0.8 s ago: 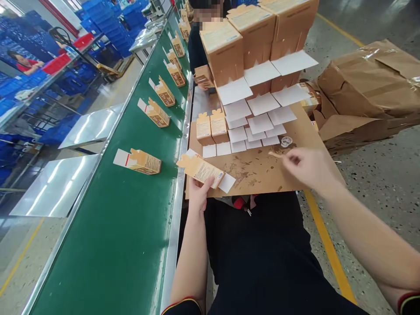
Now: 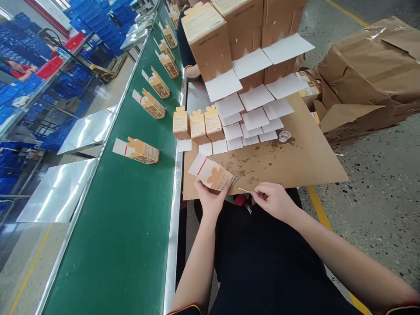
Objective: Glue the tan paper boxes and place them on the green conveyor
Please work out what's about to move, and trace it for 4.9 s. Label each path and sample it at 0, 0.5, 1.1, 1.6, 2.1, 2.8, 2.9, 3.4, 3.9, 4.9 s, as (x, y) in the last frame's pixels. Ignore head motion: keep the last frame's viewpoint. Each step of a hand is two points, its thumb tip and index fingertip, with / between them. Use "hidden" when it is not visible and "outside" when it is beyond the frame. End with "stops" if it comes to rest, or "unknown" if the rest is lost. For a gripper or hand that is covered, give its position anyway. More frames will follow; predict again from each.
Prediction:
cotton swab: (245, 191) (251, 197) (266, 183) (282, 172) (303, 168) (292, 134) (296, 135) (245, 178) (241, 185) (270, 192)
tan paper box: (213, 173) (194, 180) (132, 189) (126, 97) stops
tan paper box: (181, 123) (181, 123) (181, 123) (181, 123) (165, 134) (193, 191) (194, 186) (207, 163) (213, 162) (148, 170)
left hand: (229, 183)/(205, 177) (211, 183)/(187, 182) (159, 187)/(137, 192) (170, 147)/(162, 146) (174, 144)/(169, 144) (212, 198)/(204, 183) (214, 193)/(206, 179) (226, 172)/(212, 164) (227, 173)/(211, 164) (176, 171)/(149, 173)
right hand: (250, 192)/(263, 202) (255, 196)/(268, 208) (271, 184)/(278, 193) (290, 176)/(296, 186) (310, 170)/(316, 183) (291, 133)/(307, 136) (297, 134)/(309, 138) (248, 179)/(257, 190) (245, 185)/(254, 195) (275, 194)/(280, 205)

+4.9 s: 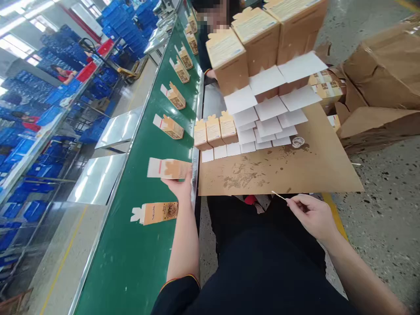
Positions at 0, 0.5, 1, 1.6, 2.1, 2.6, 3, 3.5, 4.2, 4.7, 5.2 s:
cotton swab: (280, 196) (284, 195) (293, 192) (244, 184) (253, 197) (259, 199) (252, 197) (272, 192) (280, 194) (240, 184) (238, 191)
tan paper box: (173, 169) (160, 137) stops
tan paper box: (201, 135) (201, 135) (197, 137) (211, 172) (224, 176) (165, 196) (154, 199) (172, 119) stops
tan paper box: hidden hidden hidden hidden hidden hidden (208, 81) (208, 81) (198, 126) (204, 167) (205, 170)
left hand: (191, 169)/(169, 169) (185, 166)/(160, 163) (200, 139)/(198, 141) (223, 177)/(210, 168) (238, 185)/(218, 180) (192, 189)/(169, 194) (179, 195)/(159, 198) (178, 199)/(157, 203) (203, 131)/(202, 133) (215, 174)/(208, 169) (219, 178)/(208, 173)
right hand: (284, 198)/(288, 209) (289, 196)/(294, 207) (299, 195)/(303, 206) (247, 186)/(255, 194) (257, 198)/(267, 211) (261, 199)/(271, 210) (254, 197)/(264, 207) (273, 193)/(282, 204) (284, 196)/(290, 207) (243, 185)/(242, 192) (241, 192)/(244, 201)

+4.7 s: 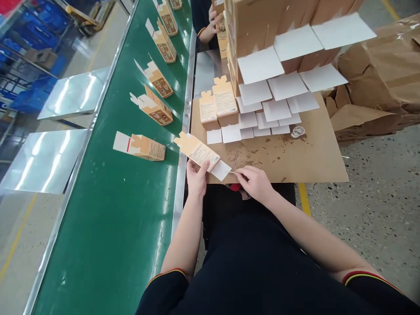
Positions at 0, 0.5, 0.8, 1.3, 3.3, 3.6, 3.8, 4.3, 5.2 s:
cotton swab: (233, 172) (229, 179) (240, 177) (252, 185) (252, 181) (245, 180) (235, 175) (232, 179) (259, 177)
tan paper box: (199, 152) (200, 156) (205, 157) (215, 165) (151, 149) stops
tan paper box: hidden hidden hidden (195, 63) (202, 104) (203, 129) (203, 151) (205, 154) (166, 173)
left hand: (208, 160)/(198, 155) (212, 165)/(198, 159) (219, 170)/(199, 159) (226, 176)/(205, 168) (202, 104)/(201, 110) unknown
right hand: (236, 173)/(235, 180) (232, 180)/(235, 189) (245, 180)/(245, 187) (258, 184)/(257, 189) (259, 179)/(257, 184) (253, 178)/(249, 183) (240, 175)/(236, 180) (238, 180)/(235, 186) (265, 179)/(262, 183)

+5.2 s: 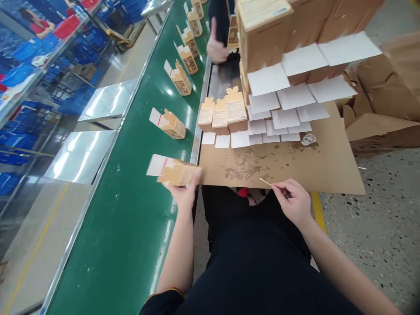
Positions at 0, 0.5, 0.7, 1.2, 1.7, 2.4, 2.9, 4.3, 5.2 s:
cotton swab: (266, 183) (273, 178) (276, 179) (286, 181) (246, 172) (261, 184) (272, 183) (327, 142) (248, 176)
tan paper box: (178, 172) (181, 86) stops
tan paper box: (207, 115) (207, 115) (207, 115) (194, 116) (218, 155) (232, 159) (184, 170) (174, 143) (174, 143)
tan paper box: hidden hidden hidden hidden hidden (208, 110) (208, 110) (193, 117) (223, 156)
left hand: (198, 174)/(171, 175) (167, 189)/(144, 196) (181, 153)/(173, 151) (198, 123)/(194, 127) (231, 161)/(221, 153) (240, 170)/(220, 156) (198, 170)/(176, 165) (198, 121)/(194, 121) (232, 161)/(214, 152)
right hand: (272, 185)/(270, 190) (279, 180)/(277, 185) (283, 181)/(280, 186) (294, 186)/(289, 190) (250, 172)/(245, 177) (269, 186)/(263, 190) (279, 186)/(275, 190) (337, 147)/(332, 148) (250, 177)/(244, 180)

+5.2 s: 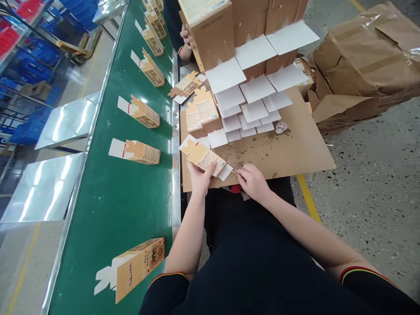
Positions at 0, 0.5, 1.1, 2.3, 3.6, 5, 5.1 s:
cotton swab: (234, 172) (246, 183) (252, 182) (268, 174) (243, 187) (249, 181) (252, 181)
tan paper box: (205, 157) (212, 162) (154, 170) (144, 100) stops
tan paper box: hidden (185, 46) (185, 46) (157, 134) (208, 166) (132, 186) (132, 186)
left hand: (215, 162)/(197, 155) (227, 171)/(206, 163) (181, 166)/(158, 167) (173, 142)/(162, 140) (220, 172)/(199, 164) (163, 123)/(162, 122) unknown
right hand: (237, 173)/(232, 177) (252, 185)/(249, 190) (258, 183)/(256, 187) (276, 176)/(273, 180) (250, 190)/(247, 195) (258, 183)/(255, 188) (260, 183)/(257, 188)

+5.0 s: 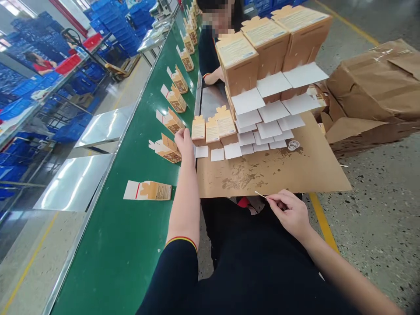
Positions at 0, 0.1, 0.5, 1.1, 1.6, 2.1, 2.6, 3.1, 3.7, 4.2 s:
cotton swab: (261, 194) (263, 194) (270, 193) (239, 191) (255, 199) (256, 198) (268, 192) (273, 195) (241, 182) (237, 186)
tan paper box: (198, 129) (196, 133) (188, 150) (217, 168) (226, 176) (165, 188) (157, 181) stops
tan paper box: hidden hidden hidden hidden hidden (198, 127) (198, 127) (204, 143) (213, 164) (215, 164)
right hand: (269, 197)/(266, 202) (271, 197)/(268, 202) (278, 197)/(275, 201) (242, 192)/(240, 200) (262, 202)/(259, 207) (263, 200)/(260, 205) (275, 195)/(273, 200) (280, 198)/(277, 203) (246, 184)/(243, 190) (239, 186)/(239, 195)

